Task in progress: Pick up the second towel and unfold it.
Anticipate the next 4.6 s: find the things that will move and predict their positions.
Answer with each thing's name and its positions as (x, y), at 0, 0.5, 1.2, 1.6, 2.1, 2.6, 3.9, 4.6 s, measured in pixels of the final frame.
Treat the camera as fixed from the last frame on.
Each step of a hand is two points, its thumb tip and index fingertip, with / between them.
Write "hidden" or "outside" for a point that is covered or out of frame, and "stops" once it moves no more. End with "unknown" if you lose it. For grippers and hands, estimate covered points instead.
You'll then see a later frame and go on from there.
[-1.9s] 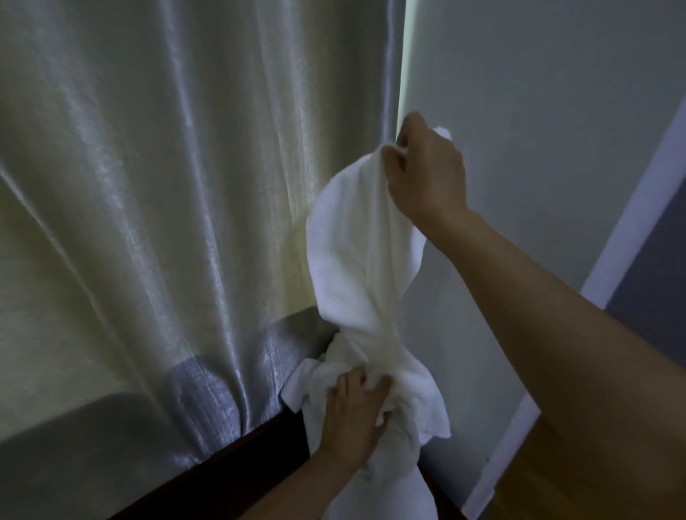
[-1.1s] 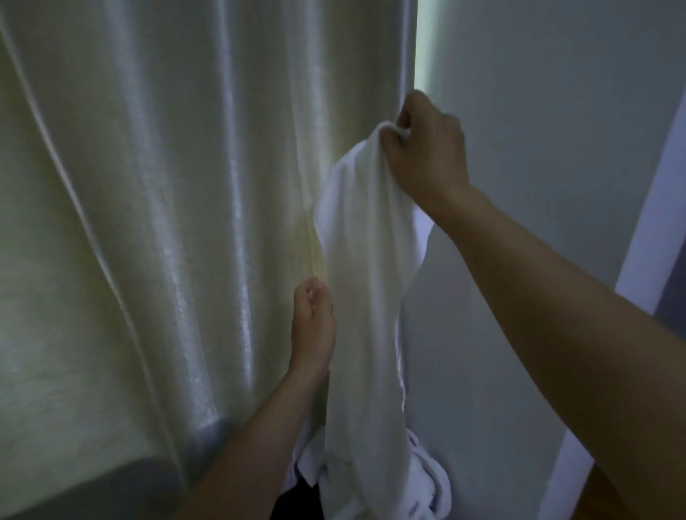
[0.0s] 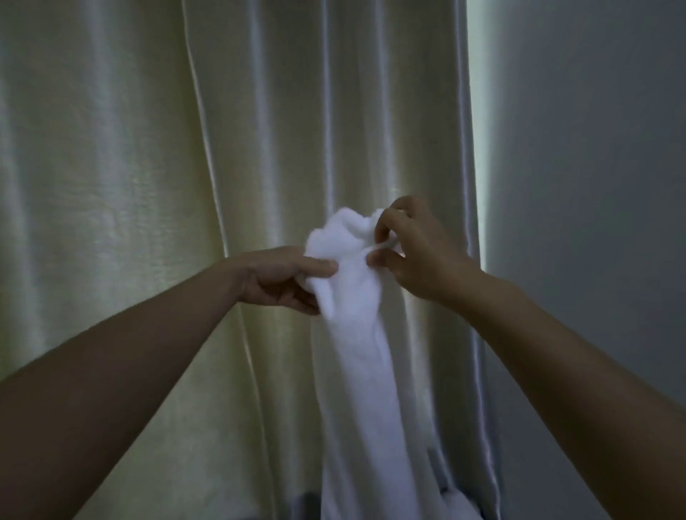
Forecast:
white towel: (364, 386) (153, 422) outside outside outside outside outside outside
left hand: (340, 272)/(340, 283) (129, 240)/(145, 229) outside outside outside outside outside outside
right hand: (373, 256)/(380, 237) (266, 268)/(282, 265) (205, 331)/(210, 344) (228, 369)/(232, 380) (236, 337)/(231, 348) (257, 463)/(249, 481) outside outside

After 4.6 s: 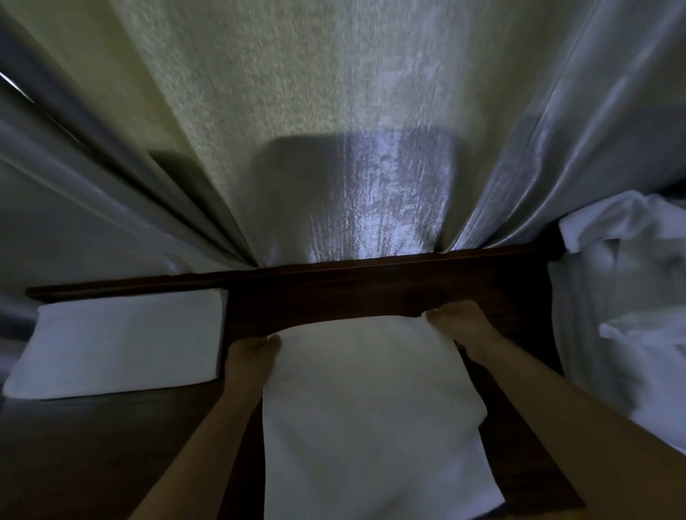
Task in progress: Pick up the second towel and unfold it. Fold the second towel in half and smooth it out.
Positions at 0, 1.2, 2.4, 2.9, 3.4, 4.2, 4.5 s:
white towel: (373, 413) (398, 356) (479, 256) (427, 282) (381, 241) (372, 456) (375, 473)
left hand: (274, 338)/(274, 353) (108, 338)/(131, 324) outside outside (97, 115)/(118, 133) outside outside
right hand: (426, 313)/(428, 323) (625, 239)/(595, 229) unknown

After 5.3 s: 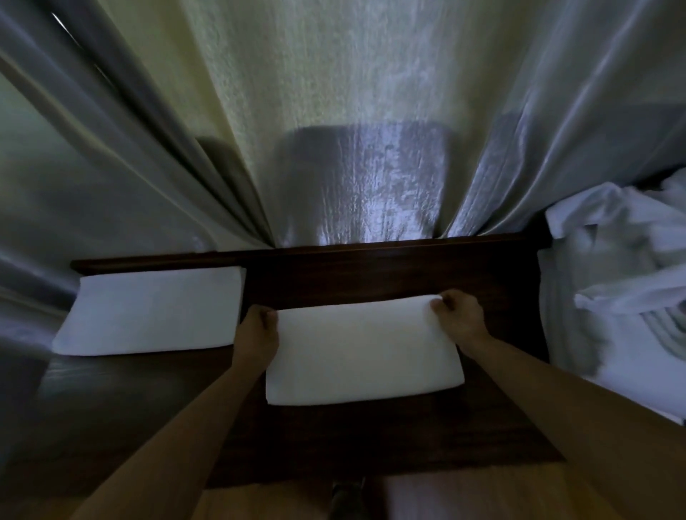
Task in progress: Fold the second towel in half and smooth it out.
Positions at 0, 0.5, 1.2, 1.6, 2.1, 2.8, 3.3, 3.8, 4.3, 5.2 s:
white towel: (362, 351) (359, 347) (358, 352) (363, 353) (362, 352) (366, 356) (294, 473) (139, 382) (133, 316) (147, 307)
left hand: (269, 313)/(270, 315) (355, 346)/(346, 312) (317, 345)/(294, 310) (285, 335)/(262, 337) (288, 326)/(282, 335) (267, 331)/(264, 332) (122, 439)/(124, 443) (1, 357)/(17, 357) (58, 289)/(62, 298) (80, 279)/(82, 289)
right hand: (436, 301)/(436, 300) (352, 345)/(354, 309) (399, 335)/(404, 302) (427, 315)/(452, 308) (423, 311)/(439, 311) (458, 310)/(457, 310) (444, 353)/(439, 366) (262, 309)/(263, 315) (216, 273)/(223, 281) (223, 269)/(238, 273)

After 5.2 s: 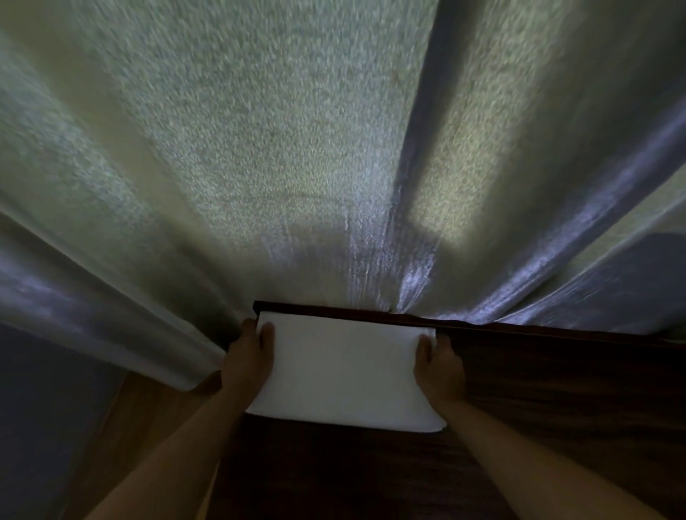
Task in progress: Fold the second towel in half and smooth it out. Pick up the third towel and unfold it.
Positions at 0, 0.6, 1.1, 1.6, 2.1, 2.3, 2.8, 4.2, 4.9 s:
white towel: (345, 372) (357, 365) stops
left hand: (267, 325)/(260, 333) (347, 373)/(338, 335) (316, 377)/(295, 321) (330, 376)/(306, 323) (363, 347)/(336, 321) (487, 335)/(457, 323) outside outside unknown
right hand: (425, 339)/(432, 342) (356, 384)/(348, 344) (390, 390)/(382, 343) (371, 388)/(365, 346) (425, 369)/(421, 347) (531, 358)/(522, 349) outside outside unknown

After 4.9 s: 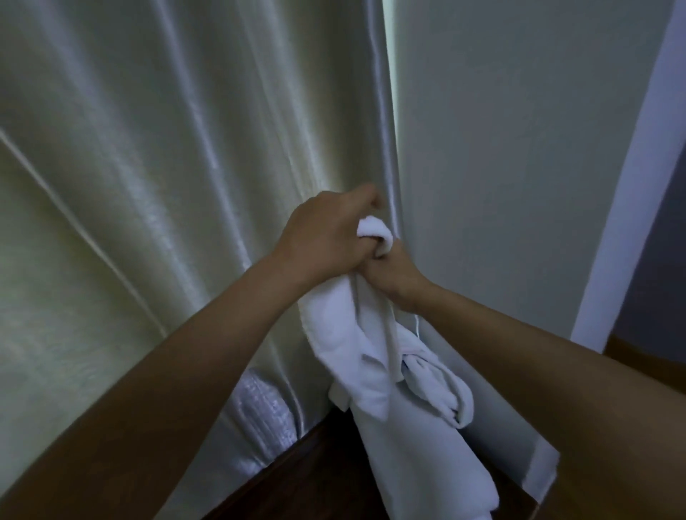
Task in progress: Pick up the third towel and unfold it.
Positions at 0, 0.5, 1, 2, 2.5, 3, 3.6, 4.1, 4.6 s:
white towel: (352, 322) (337, 289) (336, 286) (56, 440) (71, 445) (59, 447) (78, 440) (56, 459) outside
left hand: (379, 237)/(378, 203) (335, 297)/(281, 265) (177, 225)/(174, 212) outside unknown
right hand: (354, 255)/(345, 245) (311, 181)/(324, 185) (311, 134)/(312, 147) (41, 220)/outside outside (13, 230)/(3, 253) outside (4, 312)/(42, 334) outside

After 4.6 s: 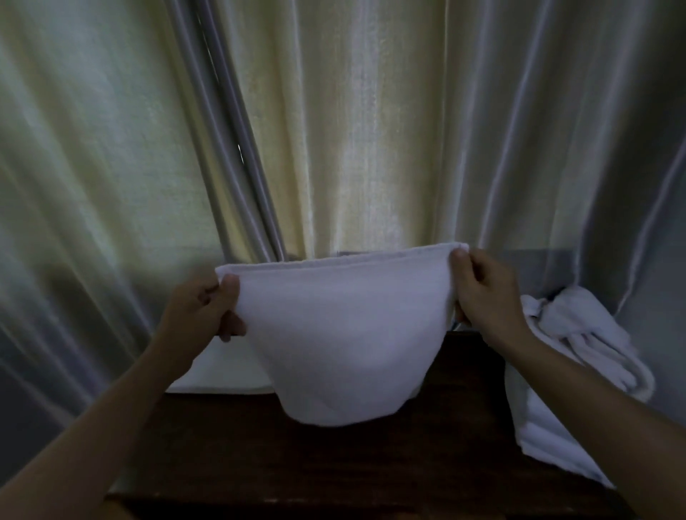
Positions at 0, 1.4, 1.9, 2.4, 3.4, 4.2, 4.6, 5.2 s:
white towel: (345, 335) (351, 435) (353, 432) (353, 443) (357, 358) (380, 275) (378, 247) (390, 273)
left hand: (233, 279)/(235, 303) (298, 382)/(299, 394) (301, 387)/(303, 395) (306, 394)/(301, 402) (290, 338)/(293, 334) (296, 225)/(297, 217) (295, 206)/(298, 204) (404, 218)/(402, 214)
right hand: (461, 246)/(454, 279) (388, 378)/(384, 390) (394, 368)/(392, 378) (396, 381)/(396, 387) (420, 331)/(419, 326) (462, 222)/(461, 207) (461, 214)/(460, 212) (393, 202)/(406, 199)

